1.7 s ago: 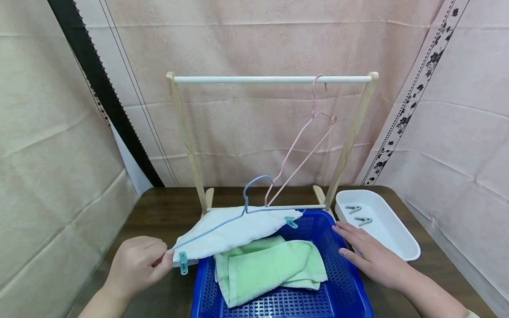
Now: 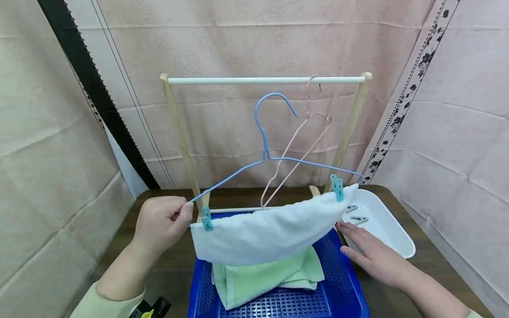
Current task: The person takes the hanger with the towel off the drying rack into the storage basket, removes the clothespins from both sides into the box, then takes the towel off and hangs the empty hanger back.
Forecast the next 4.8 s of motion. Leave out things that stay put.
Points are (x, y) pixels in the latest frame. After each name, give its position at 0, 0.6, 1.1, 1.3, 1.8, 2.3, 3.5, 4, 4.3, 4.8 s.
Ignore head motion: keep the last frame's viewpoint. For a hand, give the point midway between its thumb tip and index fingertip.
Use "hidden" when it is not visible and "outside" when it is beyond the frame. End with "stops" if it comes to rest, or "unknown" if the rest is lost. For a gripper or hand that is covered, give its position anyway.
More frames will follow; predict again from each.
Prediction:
blue wire hanger: (266, 157) (268, 161) (271, 168) (273, 169) (274, 170) (271, 168) stops
teal clothespin: (337, 187) (337, 191) (338, 199) (338, 201) (337, 201) (337, 202) (334, 201) (338, 204) (340, 202) (344, 198)
right hand: (337, 236) (355, 221) (348, 202) (343, 199) (336, 197) (338, 202) (333, 201) (338, 202) (343, 199) (351, 190)

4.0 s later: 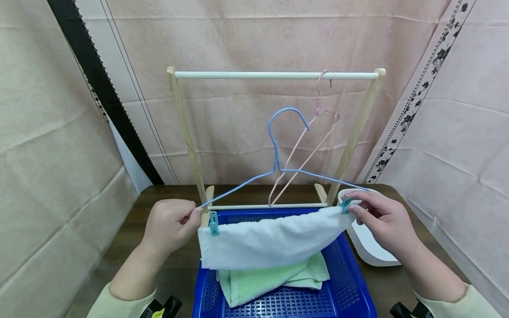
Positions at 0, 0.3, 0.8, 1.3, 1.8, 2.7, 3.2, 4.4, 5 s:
teal clothespin: (347, 205) (349, 203) (353, 198) (360, 193) (376, 190) (373, 199) (373, 219) (370, 228) (374, 233)
right hand: (347, 203) (353, 200) (362, 191) (368, 189) (385, 185) (373, 196) (366, 224) (369, 232) (365, 227)

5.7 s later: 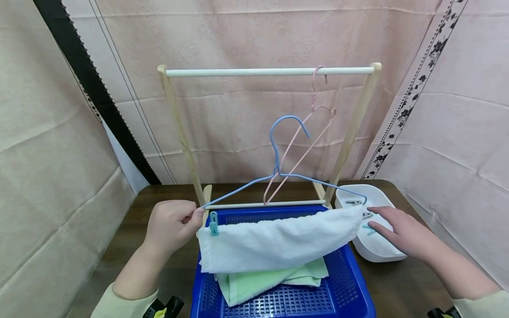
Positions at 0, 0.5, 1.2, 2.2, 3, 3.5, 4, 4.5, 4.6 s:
blue wire hanger: (278, 172) (278, 171) (284, 172) (288, 173) stops
white towel: (278, 243) (278, 242) (278, 244) (263, 260) stops
teal clothespin: (214, 223) (215, 222) (219, 222) (223, 223) stops
left hand: (193, 219) (193, 219) (197, 218) (202, 219) stops
right hand: (366, 216) (370, 217) (292, 231) (230, 221) (222, 220) (221, 226) (223, 226) stops

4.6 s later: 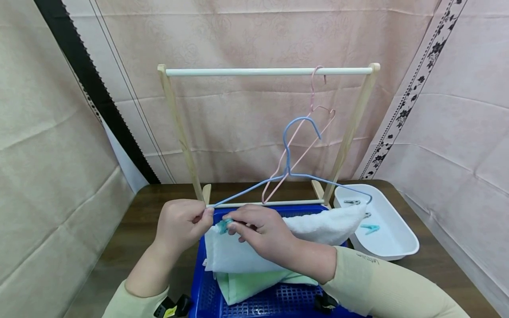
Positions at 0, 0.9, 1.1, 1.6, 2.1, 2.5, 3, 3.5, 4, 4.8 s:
blue wire hanger: (288, 172) (285, 168) (282, 165) (279, 165) (279, 166) stops
white towel: (261, 262) (261, 260) (263, 255) (271, 244) (275, 240) stops
teal clothespin: (224, 225) (235, 224) (247, 225) (281, 227) (334, 222) (371, 220) (381, 221) (374, 235) (372, 241) (376, 241)
left hand: (202, 218) (199, 216) (197, 216) stops
right hand: (225, 224) (234, 227) (245, 225) (280, 224) (334, 220) (371, 217) (377, 220) (369, 237) (369, 243) (372, 245)

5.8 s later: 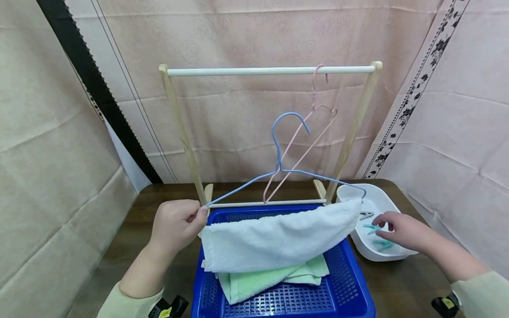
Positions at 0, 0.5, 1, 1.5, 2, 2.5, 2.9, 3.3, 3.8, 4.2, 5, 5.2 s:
blue wire hanger: (280, 168) (280, 168) (278, 168) (279, 168) (277, 166) (275, 162) (275, 162) (275, 161) (272, 159) (272, 158) stops
right hand: (372, 231) (362, 216) (360, 216) (351, 222) (341, 213) (334, 212) (329, 225) (326, 230) (321, 243) (318, 254) (326, 251) (331, 244)

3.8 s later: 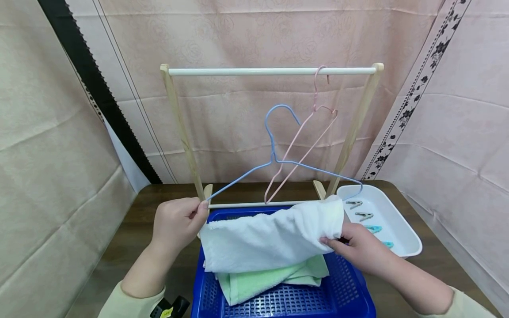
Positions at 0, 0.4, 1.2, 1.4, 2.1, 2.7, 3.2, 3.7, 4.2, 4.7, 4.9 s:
right hand: (322, 244) (319, 255) (326, 252) (332, 245) (335, 218) (326, 213) (326, 227) (325, 244) (329, 255) (328, 262) (328, 266)

